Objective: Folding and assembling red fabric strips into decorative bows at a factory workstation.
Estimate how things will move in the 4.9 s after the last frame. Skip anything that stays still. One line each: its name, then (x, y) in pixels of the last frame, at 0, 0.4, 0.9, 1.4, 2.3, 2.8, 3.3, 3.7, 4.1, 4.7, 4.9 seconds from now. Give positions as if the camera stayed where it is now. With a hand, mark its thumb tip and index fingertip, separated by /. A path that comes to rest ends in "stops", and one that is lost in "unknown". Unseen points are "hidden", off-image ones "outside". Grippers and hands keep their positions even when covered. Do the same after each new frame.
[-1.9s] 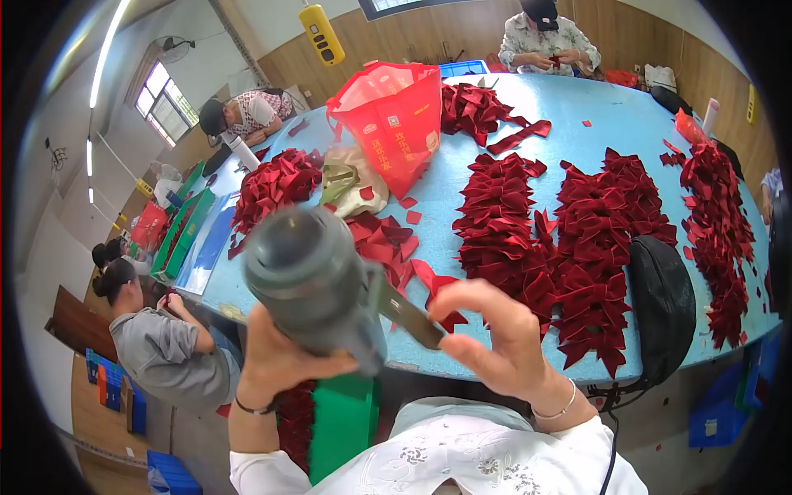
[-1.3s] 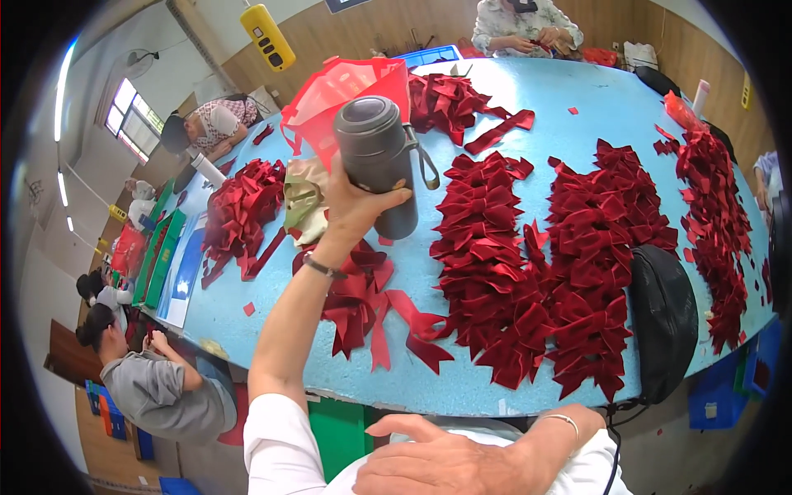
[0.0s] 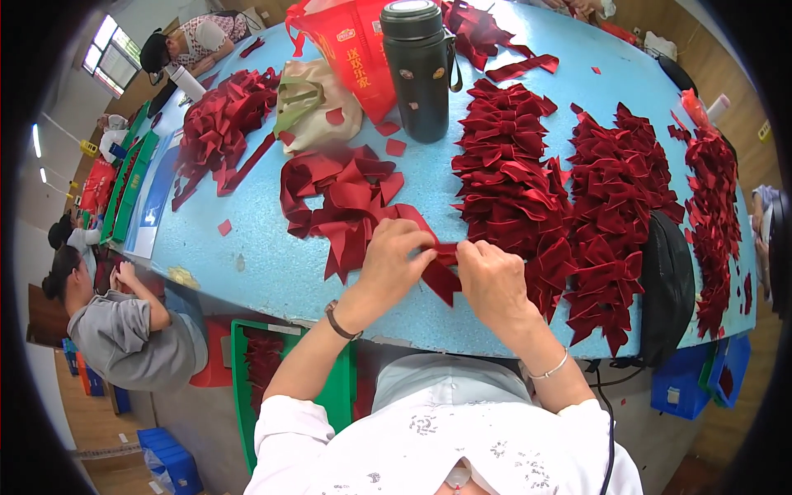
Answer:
red velvet ribbon strip: (443, 256) (394, 277) (330, 273) (357, 315) (460, 373) (441, 349) (442, 335) (428, 314) (442, 331) (420, 314) (420, 306)
left hand: (431, 249)/(424, 226) (384, 265)/(383, 250) (235, 208)/(231, 201) (254, 239)/(251, 230) (420, 344)/(433, 299) (433, 331)/(450, 321) (420, 287)/(434, 278) (423, 281)/(433, 273) (441, 290)/(445, 277) (426, 279)/(429, 264) (432, 275)/(430, 260)
right hand: (462, 259)/(464, 240) (417, 280)/(423, 258) (420, 294)/(422, 283) (453, 346)/(449, 332) (456, 342)/(463, 349) (460, 329)/(449, 311) (440, 324)/(431, 313) (445, 320)/(432, 311) (468, 310)/(473, 297) (453, 293)/(454, 295) (446, 299)/(442, 297)

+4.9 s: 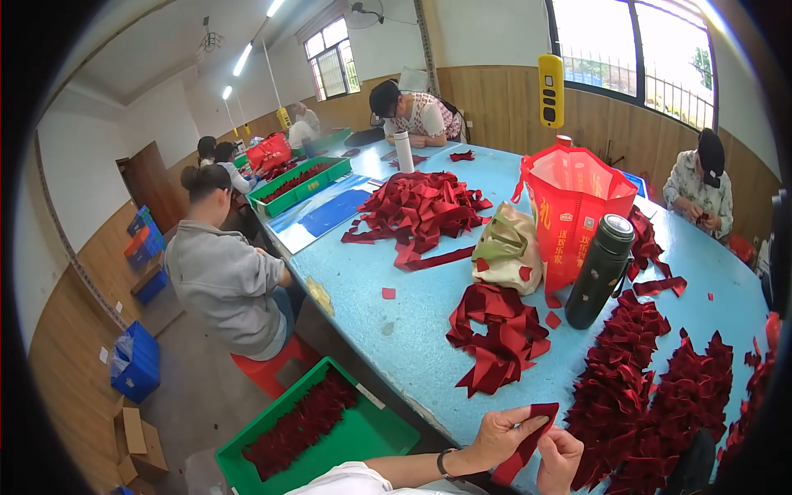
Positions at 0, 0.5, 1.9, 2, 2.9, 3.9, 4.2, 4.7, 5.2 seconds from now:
red velvet ribbon strip: (532, 433) (531, 425) (526, 440) (525, 440) (529, 451) (520, 460) (520, 462) (504, 474) (505, 472)
left hand: (542, 419)/(545, 409) (543, 406)/(546, 399) (526, 430)/(534, 416) (521, 425)/(526, 412) (529, 443)/(534, 431) (517, 437)/(521, 434) (514, 441)/(519, 441) (498, 455)/(503, 457) (504, 453)/(509, 453)
right hand: (543, 438)/(539, 438) (536, 441)/(535, 443) (525, 455)/(521, 455) (525, 455)/(522, 459) (530, 448)/(531, 453) (520, 468)/(534, 479) (524, 470)/(533, 482) (515, 475)/(517, 481) (514, 471)/(525, 463)

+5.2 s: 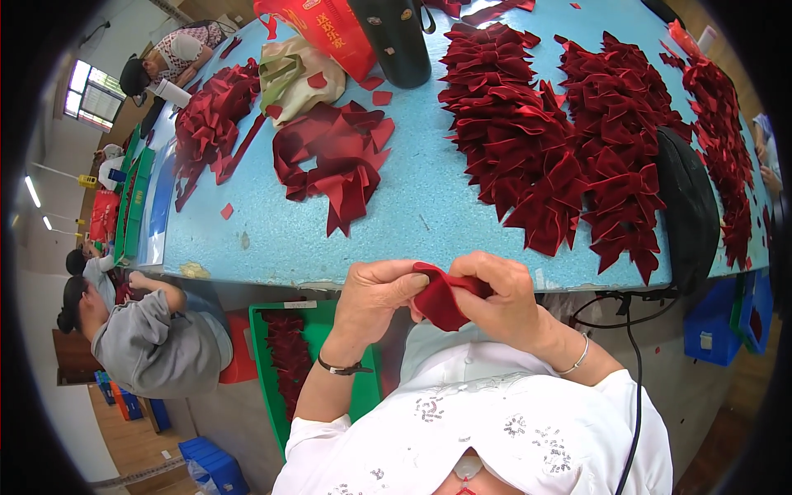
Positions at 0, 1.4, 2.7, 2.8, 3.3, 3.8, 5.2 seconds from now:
red velvet ribbon strip: (443, 297) (450, 290) (441, 299) (438, 298) (430, 293) (439, 285) (430, 267)
left hand: (422, 276)/(432, 270) (441, 273)/(451, 273) (436, 269)/(444, 267) (434, 265)/(443, 263) (429, 258)/(438, 255) (427, 263)/(442, 264) (399, 225)/(419, 230)
right hand: (454, 288)/(454, 272) (473, 287)/(475, 281) (466, 298)/(461, 279) (462, 302)/(458, 285) (457, 304)/(449, 278) (466, 292)/(465, 272) (445, 342)/(444, 330)

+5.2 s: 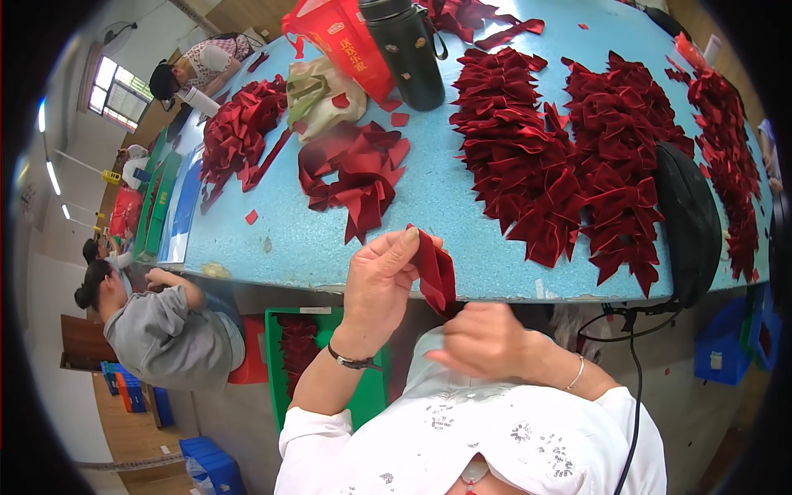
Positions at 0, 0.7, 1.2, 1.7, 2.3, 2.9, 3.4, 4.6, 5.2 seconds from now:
red velvet ribbon strip: (433, 270) (438, 295) (438, 291) (458, 302) (462, 285) (454, 305) (466, 308) (456, 320) (456, 283)
left hand: (407, 231)/(425, 237) (437, 270)/(444, 263) (443, 265)/(447, 254) (447, 270)/(448, 260) (448, 260)/(458, 256) (459, 302)/(454, 282) (440, 300)/(455, 302) (449, 313)/(452, 309) (434, 274)/(436, 270)
right hand: (447, 344)/(446, 332) (448, 295)/(455, 278) (448, 296)/(456, 279) (459, 293)/(467, 290) (465, 283)/(471, 279) (477, 310)/(486, 295) (480, 310)/(491, 289) (469, 322)/(473, 297) (475, 308)/(477, 287)

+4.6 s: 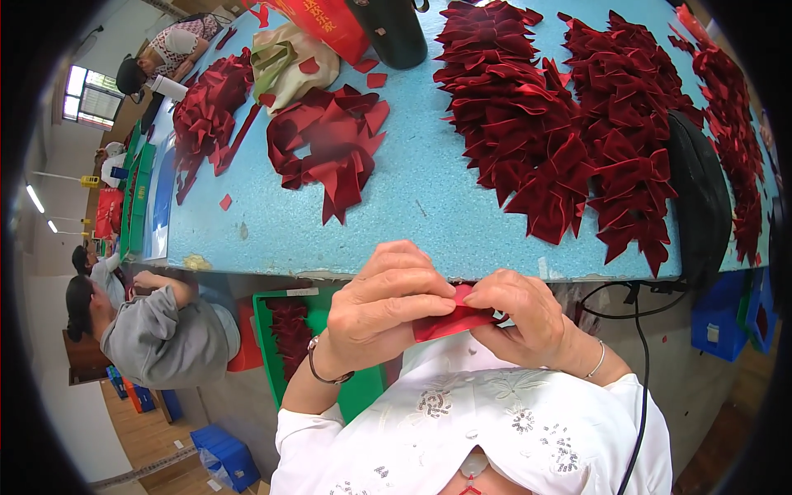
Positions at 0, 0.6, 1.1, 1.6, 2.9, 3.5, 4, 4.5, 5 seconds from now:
red velvet ribbon strip: (453, 317) (451, 268) (451, 270) (452, 333) (430, 300) stops
left hand: (444, 308)/(448, 306) (425, 261)/(428, 256) (429, 272)/(436, 259) (427, 383)/(440, 375) (417, 312)/(424, 304) (423, 299)/(428, 287) (422, 301)/(425, 294) (414, 293)/(413, 286) (420, 293)/(419, 288)
right hand: (467, 313)/(472, 293) (473, 294)/(474, 270) (461, 293)/(459, 254) (435, 283)/(426, 266) (448, 296)/(443, 279) (445, 286)/(451, 276) (450, 286)/(453, 275) (440, 291)/(445, 287) (428, 274)/(432, 275)

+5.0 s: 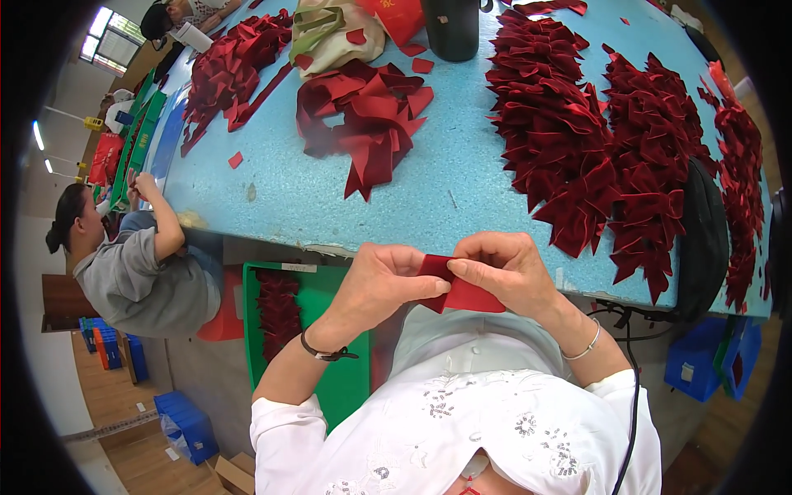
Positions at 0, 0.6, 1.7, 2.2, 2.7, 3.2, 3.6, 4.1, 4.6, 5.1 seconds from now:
red velvet ribbon strip: (453, 286) (460, 284) (460, 289) (455, 280) (455, 276) (463, 274) (461, 279) (458, 272) (459, 303) (464, 304)
left hand: (445, 282)/(443, 278) (455, 280)/(456, 275) (441, 298)/(453, 280) (440, 293)/(450, 277) (444, 289)/(451, 277) (445, 290)/(454, 279) (446, 291)/(452, 283) (445, 284)/(448, 277) (450, 297)/(448, 285) (457, 293)/(460, 284)
right hand: (455, 264)/(457, 267) (469, 252)/(469, 257) (468, 303)/(475, 294) (472, 293)/(480, 291) (468, 289)/(471, 288) (476, 286)/(477, 283) (483, 286)/(479, 286) (469, 290)/(474, 285) (487, 272)/(490, 259) (483, 289)/(482, 285)

